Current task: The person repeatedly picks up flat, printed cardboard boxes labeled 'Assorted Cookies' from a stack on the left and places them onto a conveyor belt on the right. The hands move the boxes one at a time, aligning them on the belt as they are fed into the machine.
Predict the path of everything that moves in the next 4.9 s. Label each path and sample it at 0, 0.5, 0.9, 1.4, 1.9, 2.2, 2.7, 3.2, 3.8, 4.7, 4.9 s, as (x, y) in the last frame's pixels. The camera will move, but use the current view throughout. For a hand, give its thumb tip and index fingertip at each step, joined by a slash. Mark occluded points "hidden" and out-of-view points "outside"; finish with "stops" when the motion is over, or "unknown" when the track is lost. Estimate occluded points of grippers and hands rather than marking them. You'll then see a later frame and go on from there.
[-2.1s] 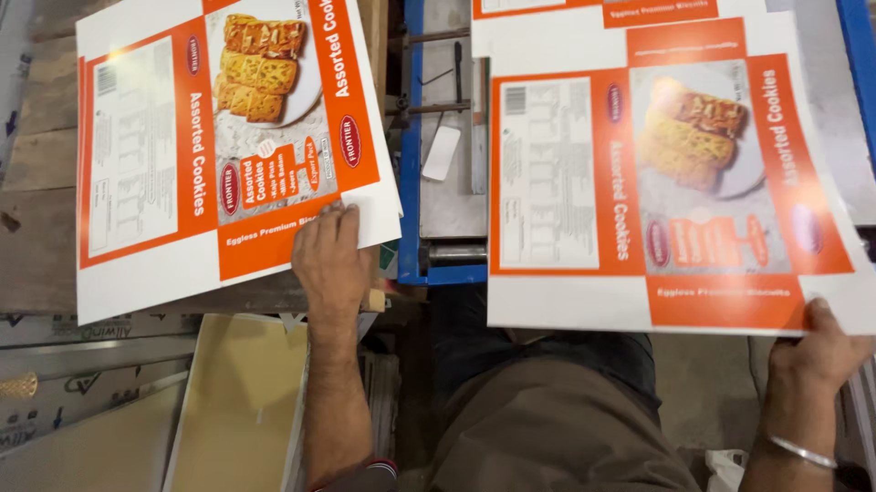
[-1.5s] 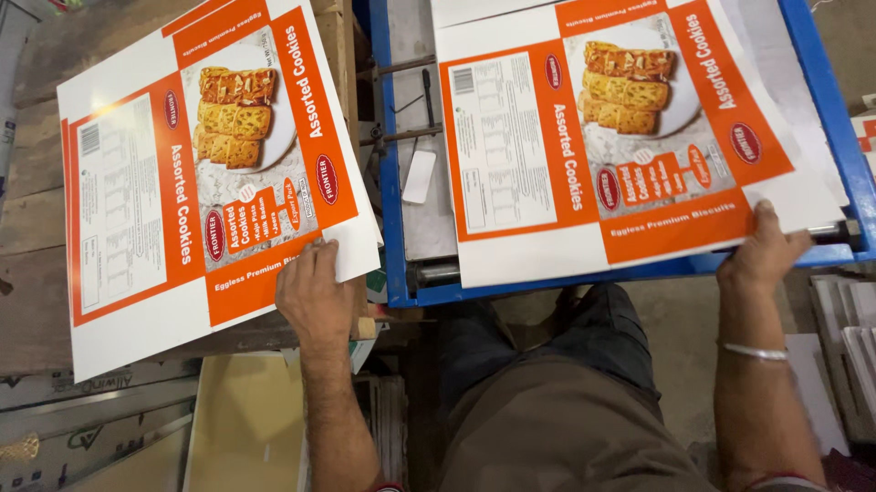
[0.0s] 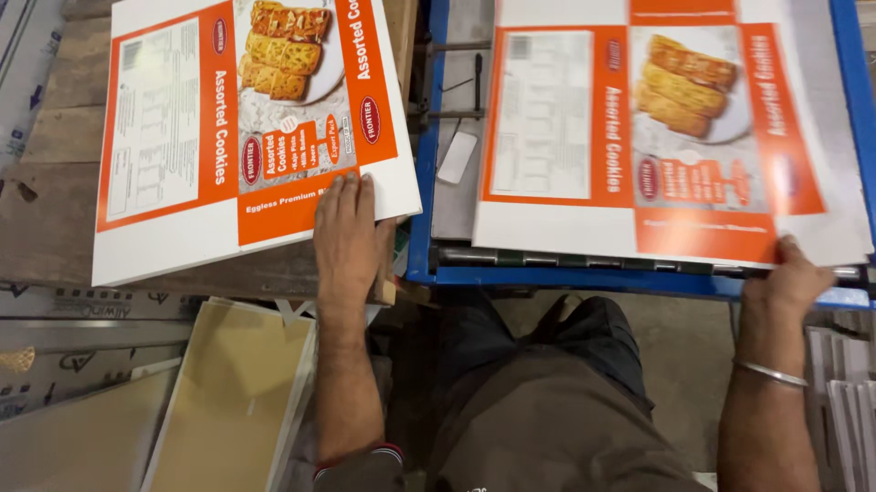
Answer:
flat orange cookie box: (650, 123) (688, 170) (753, 99) outside outside outside outside outside hidden hidden hidden
flat orange cookie box: (246, 109) (246, 109) (246, 109) (246, 109) (246, 109) (240, 101) (538, 134) (660, 169) (665, 91) (658, 13) (658, 13)
flat orange cookie box: hidden hidden hidden hidden hidden hidden (245, 102) (245, 102) (245, 102) (378, 129) (467, 138)
left hand: (393, 216)/(363, 178) (381, 209)/(367, 182) (383, 215)/(368, 187) (392, 234)/(369, 192) (370, 220)/(365, 187) (338, 178)/(340, 151) (482, 265)/(454, 212) (386, 206)/(374, 182) (385, 222)/(375, 194) (552, 274)/(534, 226) (526, 282)/(507, 226)
right hand: (786, 234)/(816, 215) (795, 314)/(822, 294) (798, 244)/(823, 235) (711, 234)/(701, 225) (650, 238)/(638, 228) (601, 239)/(584, 224) (720, 221)/(730, 196) (812, 293)/(838, 270) (781, 206)/(794, 203) (560, 246)/(542, 226) (654, 227)/(648, 206)

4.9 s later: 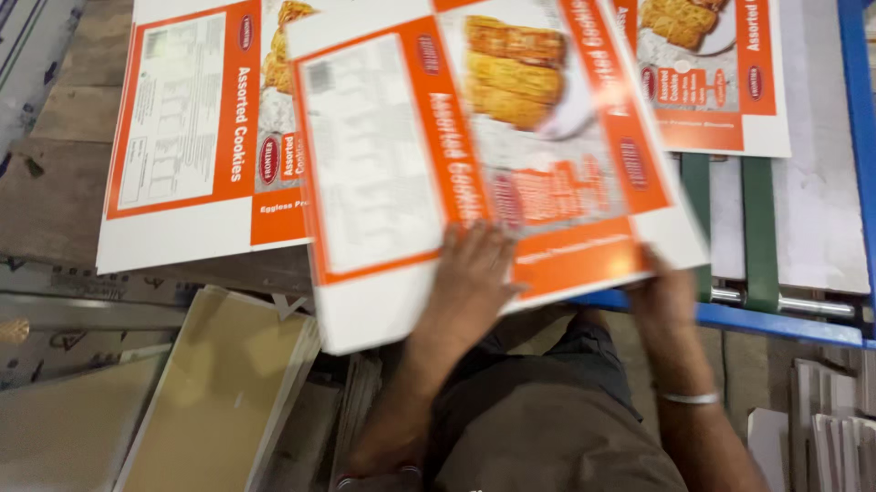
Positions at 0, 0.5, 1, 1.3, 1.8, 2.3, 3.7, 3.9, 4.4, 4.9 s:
flat orange cookie box: (479, 150) (674, 152) (675, 162) (679, 126) (718, 31) (718, 31) (718, 31) hidden hidden hidden
flat orange cookie box: (233, 116) (233, 116) (233, 116) (233, 116) (233, 116) (447, 118) (701, 134) (700, 110) (808, 6) (808, 6)
flat orange cookie box: hidden hidden hidden hidden hidden (274, 105) (274, 105) (274, 105) (276, 114) (442, 121)
left hand: (526, 291)/(511, 237) (383, 214)/(377, 194) (391, 230)/(381, 197) (380, 223)/(380, 195) (367, 226)/(365, 198) (526, 263)/(527, 226) (389, 225)/(385, 201) (390, 227)/(386, 202) (327, 197)/(326, 177) (557, 282)/(554, 236)
right hand: (649, 246)/(644, 226) (795, 282)/(824, 263) (783, 290)/(802, 273) (773, 237)/(790, 230) (704, 255)/(693, 245) (583, 270)/(561, 248) (807, 258)/(832, 236) (791, 225)/(807, 216) (681, 250)/(669, 240) (575, 243)/(564, 219)

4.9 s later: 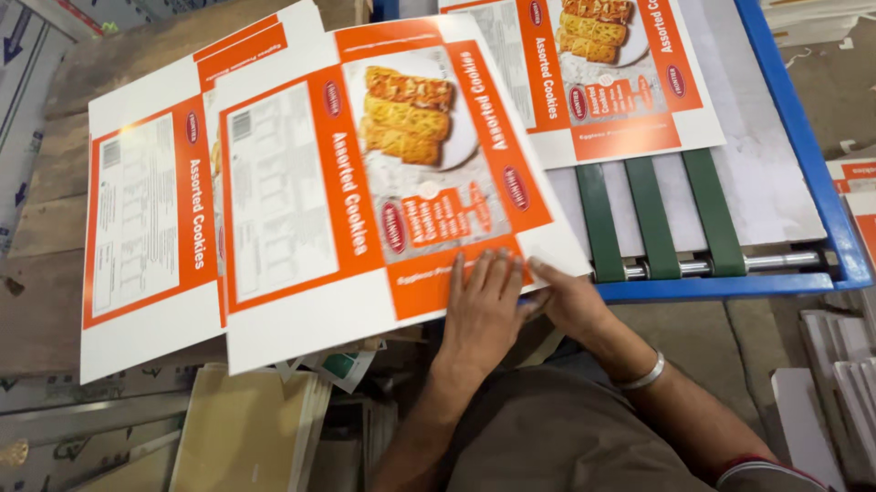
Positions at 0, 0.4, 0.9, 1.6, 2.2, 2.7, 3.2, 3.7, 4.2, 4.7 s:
flat orange cookie box: (376, 178) (538, 160) (603, 200) (580, 129) (553, 58) (553, 58) (553, 58) (553, 58) hidden hidden
flat orange cookie box: (178, 198) (178, 198) (178, 198) (178, 198) (288, 246) (536, 181) (595, 195) (624, 164) (610, 95) (610, 95)
flat orange cookie box: hidden hidden hidden hidden (224, 191) (224, 191) (224, 191) (224, 191) (224, 191) (226, 173)
left hand: (522, 303)/(510, 260) (404, 290)/(370, 253) (359, 269)/(348, 244) (356, 265)/(349, 243) (501, 281)/(491, 247) (387, 269)/(354, 237) (351, 247)/(337, 235) (361, 266)/(351, 248) (366, 277)/(353, 248) (306, 264)/(300, 239)
right hand: (536, 261)/(523, 239) (719, 224)/(735, 201) (771, 295)/(789, 269) (696, 222)/(695, 210) (540, 280)/(514, 259) (708, 236)/(709, 218) (762, 295)/(767, 278) (766, 247)/(783, 224) (690, 248)/(682, 241) (646, 260)/(633, 249)

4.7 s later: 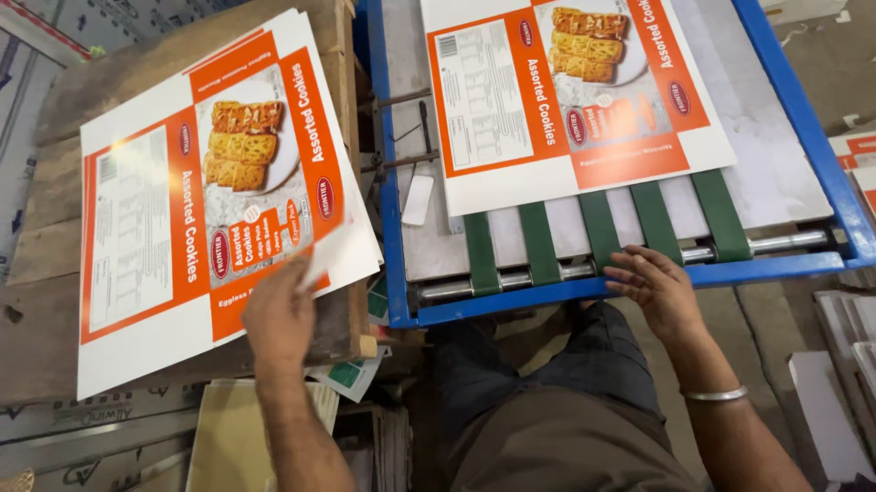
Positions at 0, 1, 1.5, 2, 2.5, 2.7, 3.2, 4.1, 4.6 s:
flat orange cookie box: (212, 205) (582, 154) (582, 182) (563, 126) (543, 110) (543, 110) (543, 110) (543, 110) hidden
flat orange cookie box: hidden (207, 209) (207, 209) (207, 209) (203, 215) (312, 209) (536, 129) (590, 173) (572, 118)
left hand: (300, 286)/(293, 261) (343, 286)/(333, 258) (344, 285)/(336, 264) (351, 289)/(337, 267) (266, 272)/(261, 256) (451, 286)/(445, 257) (407, 285)/(368, 243) (349, 275)/(337, 253) (345, 278)/(337, 257)
right hand: (638, 257)/(626, 247) (758, 226)/(781, 201) (770, 267)/(784, 245) (702, 193)/(705, 192) (625, 240)/(613, 229) (550, 273)/(530, 258) (710, 197)/(723, 165) (746, 242)/(764, 221) (678, 204)/(672, 196)

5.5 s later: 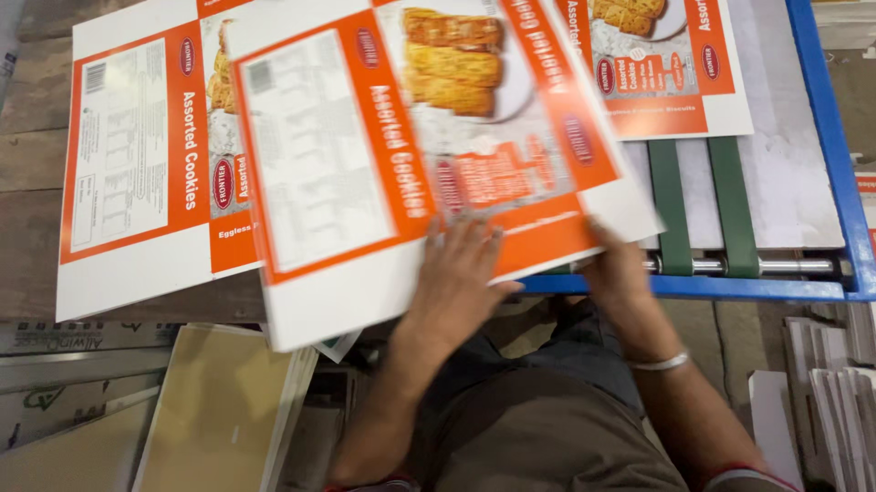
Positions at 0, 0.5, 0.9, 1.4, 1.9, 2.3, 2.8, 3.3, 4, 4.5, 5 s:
flat orange cookie box: (424, 144) (648, 124) (642, 166) (646, 96) outside outside outside outside outside hidden hidden
flat orange cookie box: (185, 144) (185, 144) (185, 144) (185, 144) (185, 144) (347, 128) (557, 120) (647, 160) (638, 97) outside outside
flat orange cookie box: hidden hidden hidden hidden hidden (217, 115) (217, 115) (217, 115) (217, 115) (217, 115) (195, 115)
left hand: (515, 287)/(493, 225) (368, 221)/(359, 195) (365, 224)/(360, 200) (366, 227)/(359, 201) (346, 230)/(343, 196) (480, 241)/(477, 204) (410, 247)/(378, 201) (366, 218)/(362, 196) (370, 224)/(359, 196) (369, 231)/(358, 196) (280, 202)/(272, 179)
right hand: (593, 218)/(594, 193) (783, 221)/(818, 211) (770, 299)/(791, 278) (749, 203)/(767, 194) (673, 232)/(662, 223) (551, 239)/(532, 225) (718, 205)/(735, 187) (784, 284)/(810, 264) (749, 198)/(763, 192) (636, 226)/(609, 219) (597, 228)/(558, 199)

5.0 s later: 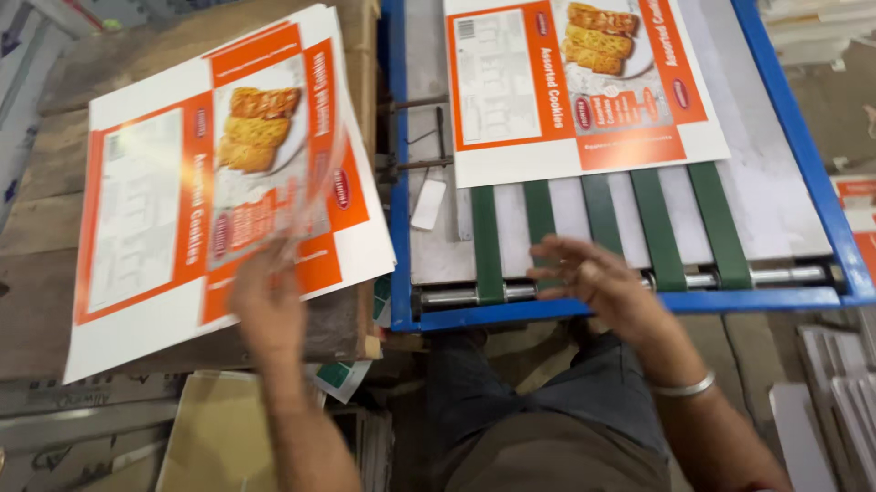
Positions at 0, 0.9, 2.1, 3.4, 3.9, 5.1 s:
flat orange cookie box: (212, 184) (612, 190) (564, 13) (564, 13) (564, 13) hidden
flat orange cookie box: hidden (214, 186) (214, 186) (622, 177) (619, 184) (584, 66)
flat orange cookie box: hidden hidden hidden (223, 187) (223, 187) (309, 192)
left hand: (288, 258)/(281, 237) (356, 270)/(349, 247) (361, 285)/(352, 256) (362, 262)/(356, 235) (370, 288)/(368, 262) (435, 280)/(436, 251)
right hand: (583, 269)/(547, 241) (753, 284)/(774, 269) (647, 258)/(635, 250) (756, 270)/(782, 253) (763, 259)/(781, 245) (555, 271)/(535, 255)

